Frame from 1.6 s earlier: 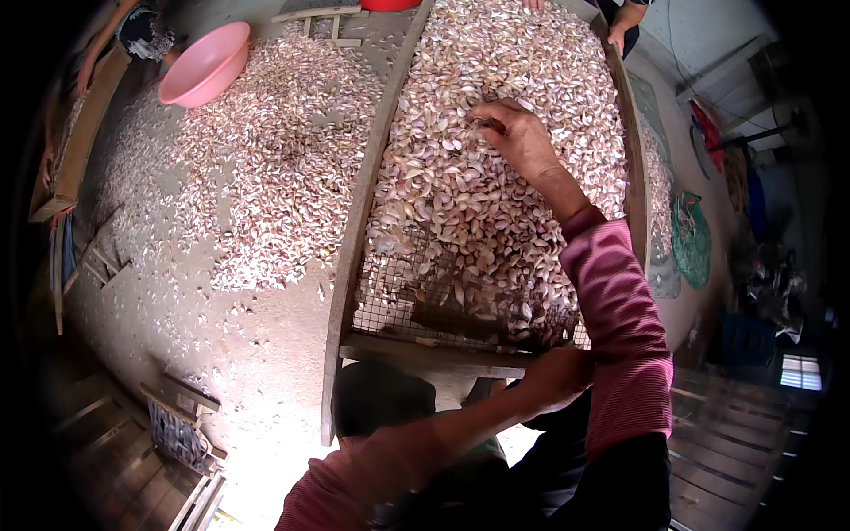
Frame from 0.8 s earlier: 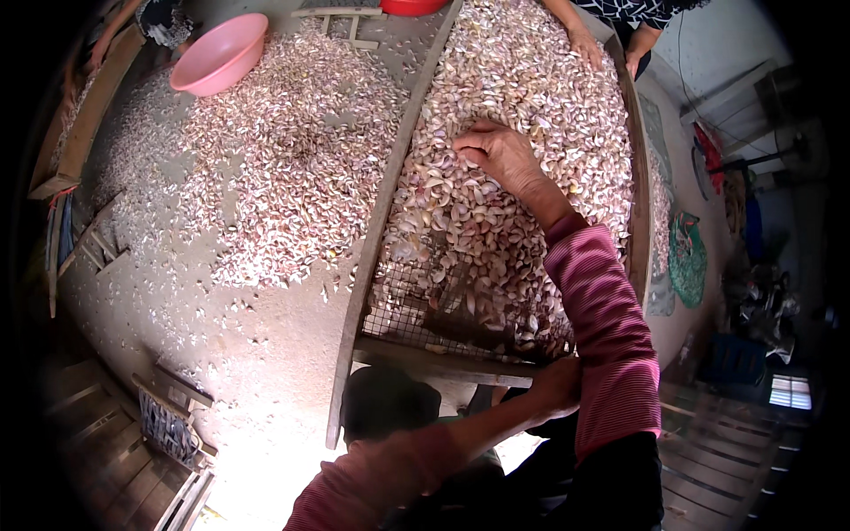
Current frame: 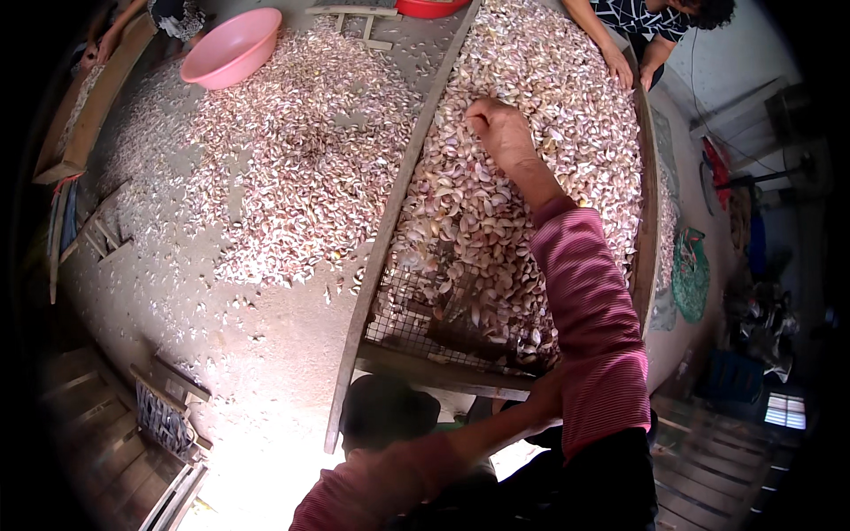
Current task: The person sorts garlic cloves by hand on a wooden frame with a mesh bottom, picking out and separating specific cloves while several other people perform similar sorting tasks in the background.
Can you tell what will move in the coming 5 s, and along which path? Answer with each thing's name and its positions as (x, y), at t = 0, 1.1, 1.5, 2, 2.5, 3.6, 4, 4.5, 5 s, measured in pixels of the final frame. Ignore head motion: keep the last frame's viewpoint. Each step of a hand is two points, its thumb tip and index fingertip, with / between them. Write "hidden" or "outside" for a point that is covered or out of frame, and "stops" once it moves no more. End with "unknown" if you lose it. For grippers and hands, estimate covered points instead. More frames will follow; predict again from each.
left hand: (593, 407)/(599, 361) (598, 393)/(592, 362) (592, 396)/(589, 371) (592, 392)/(591, 370) (590, 392)/(590, 369) (578, 298)/(577, 315) (558, 258)/(563, 283) (591, 272)/(585, 298) (601, 278)/(594, 303)
right hand: (473, 116)/(471, 114) (493, 100)/(489, 98) (459, 85)/(455, 74) (471, 94)/(468, 91) (454, 128)/(451, 123) (534, 181)/(528, 176) (483, 179)/(478, 165) (447, 160)/(444, 159) (431, 199)/(429, 192)

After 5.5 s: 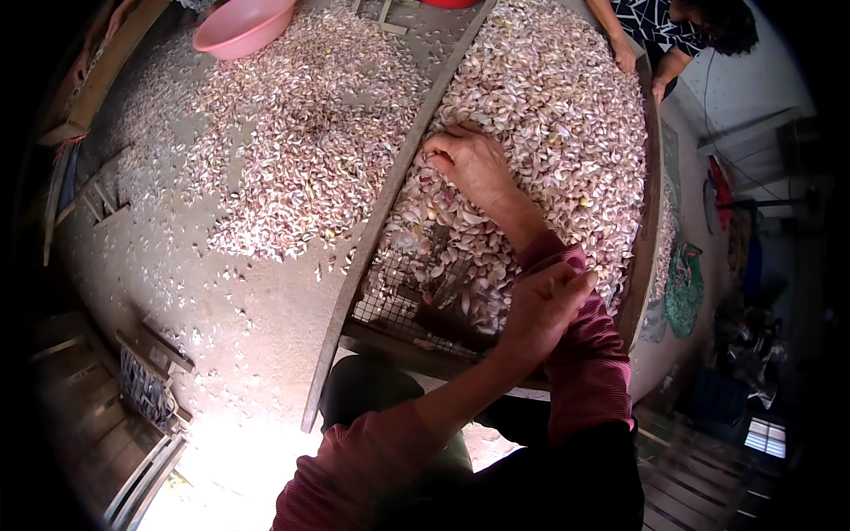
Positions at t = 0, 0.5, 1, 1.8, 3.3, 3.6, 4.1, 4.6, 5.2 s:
left hand: (587, 274)/(579, 298) (589, 283)/(580, 310) (582, 280)/(574, 308) (587, 290)/(577, 315) (596, 294)/(586, 316) (599, 298)/(586, 321) (600, 307)/(586, 328) (602, 314)/(588, 336) (603, 303)/(590, 322)
right hand: (435, 159)/(431, 146) (489, 104)/(486, 91) (491, 104)/(486, 99) (481, 118)/(474, 109) (508, 140)/(492, 133) (484, 144)/(476, 135) (479, 161)/(475, 153) (498, 162)/(493, 154) (514, 173)/(505, 168)

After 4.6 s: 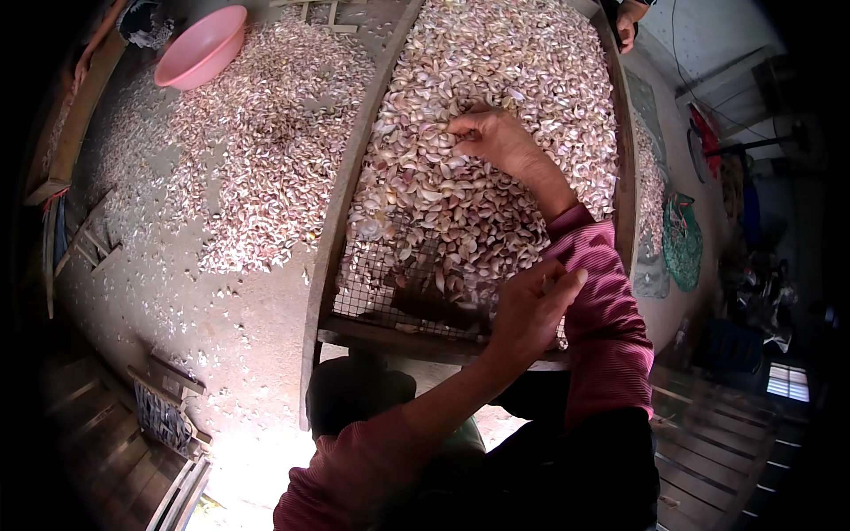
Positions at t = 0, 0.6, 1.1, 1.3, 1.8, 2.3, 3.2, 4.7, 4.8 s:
pale garlic clove: hidden hidden hidden (463, 199) (540, 188) (558, 230) (586, 312) (549, 255) (549, 255)
left hand: (581, 273)/(570, 298) (582, 261)/(572, 282) (588, 258)/(583, 277) (590, 261)/(584, 277) (544, 236)/(552, 264) (420, 162)/(422, 180) (598, 300)/(604, 285) (548, 259)/(553, 245) (549, 259)/(555, 246)
right hand: (459, 136)/(453, 129) (473, 144)/(464, 140) (457, 189)/(451, 182) (478, 188)/(458, 180) (554, 175)/(523, 149) (529, 331)/(523, 318) (591, 314)/(602, 283) (555, 272)/(560, 259) (555, 270)/(557, 257)

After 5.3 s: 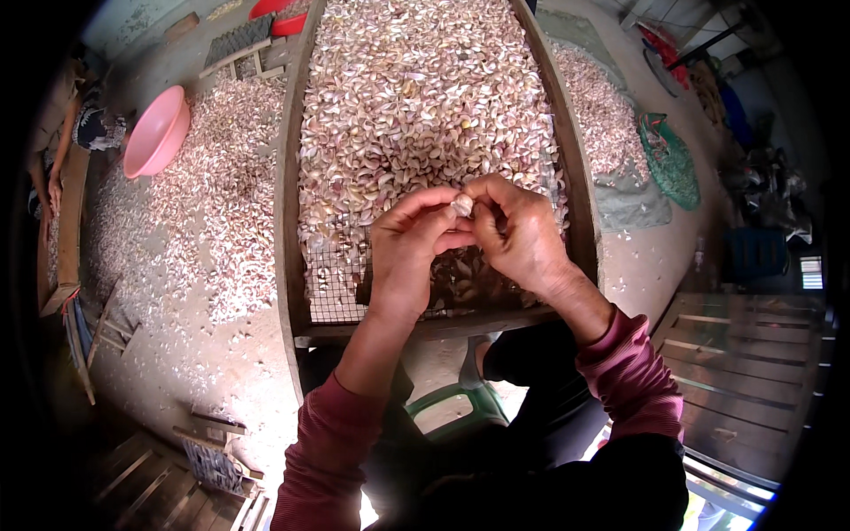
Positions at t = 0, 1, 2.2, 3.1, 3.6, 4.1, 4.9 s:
pale garlic clove: hidden hidden hidden hidden (407, 110) (440, 128) hidden
left hand: (451, 207)/(459, 195) (451, 223)/(452, 218) (541, 317)/(542, 311) (527, 295)/(528, 286) (523, 288)/(525, 281) (476, 197)/(484, 201) (457, 207)/(468, 194)
right hand: (484, 208)/(476, 198) (475, 225)/(469, 215) (411, 102)/(405, 97) (434, 100)/(431, 96) (413, 110)/(404, 104) (441, 121)/(425, 122) (350, 132)/(333, 138)

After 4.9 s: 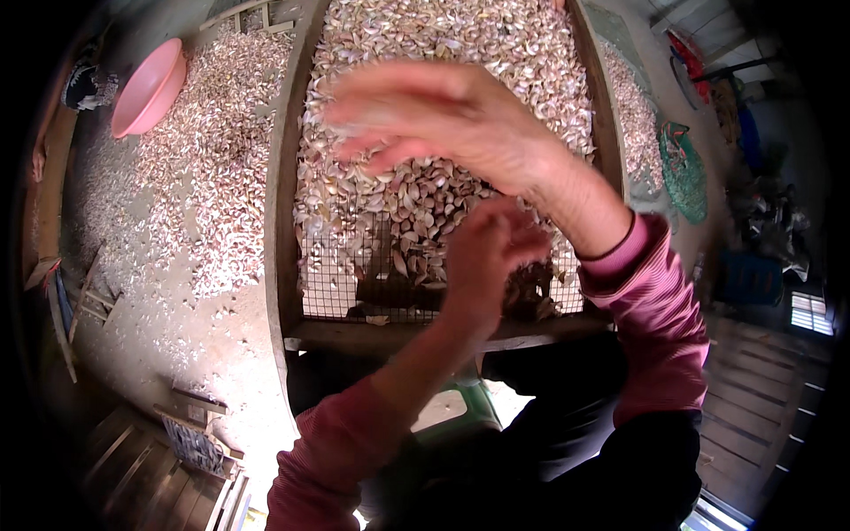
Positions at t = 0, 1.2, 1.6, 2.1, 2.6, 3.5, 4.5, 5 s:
pinkish white garlic clove: hidden hidden hidden hidden hidden (380, 61) (489, 145) (509, 167)
left hand: (497, 207)/(511, 194) (545, 395)/(534, 387) (541, 396)/(538, 391) (557, 389)/(549, 380) (568, 382)/(561, 377) (573, 357)/(571, 349) (476, 152)/(478, 141) (503, 178)/(505, 168)
right hand: (389, 101)/(360, 104) (490, 120)/(492, 117) (475, 108)/(479, 73) (426, 145)/(413, 113) (380, 57)/(368, 50) (387, 66)/(380, 53) (500, 156)/(487, 123) (522, 178)/(511, 150)

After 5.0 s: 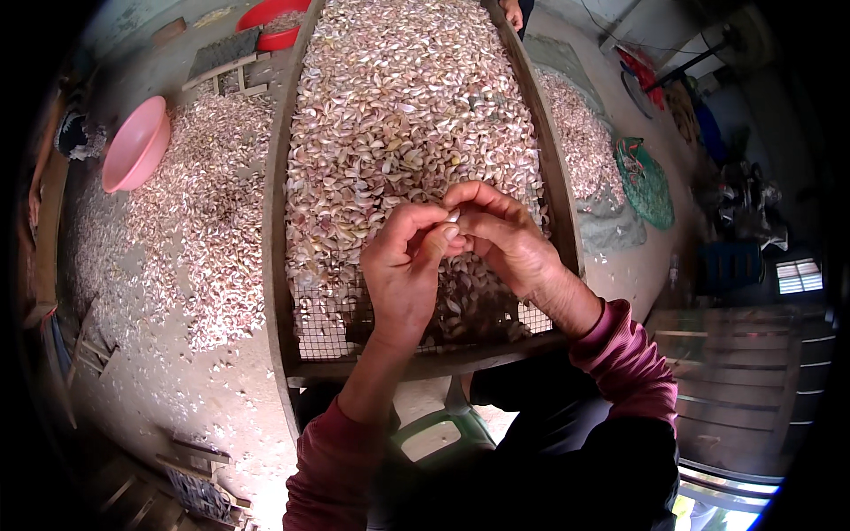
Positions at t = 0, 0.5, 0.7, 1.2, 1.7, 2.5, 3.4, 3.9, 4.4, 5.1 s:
pinkish white garlic clove: (452, 216) (448, 229) (437, 227) (436, 221) (438, 246) hidden hidden hidden hidden hidden
left hand: (448, 227)/(448, 218) (444, 231)/(441, 232) (425, 223)/(424, 227) (436, 225)/(431, 210) (436, 251)/(432, 231) (455, 279)/(459, 265) (498, 276)/(498, 281) (477, 255)/(480, 256) (458, 241)/(460, 240) (419, 250)/(418, 246)
right hand: (463, 224)/(451, 203) (451, 233)/(448, 216) (439, 236)/(432, 218) (448, 235)/(443, 221) (453, 257)/(447, 246) (462, 244)/(457, 244) (473, 155)/(465, 148) (627, 174)/(626, 166) (395, 161)/(394, 128) (311, 106)/(317, 86)

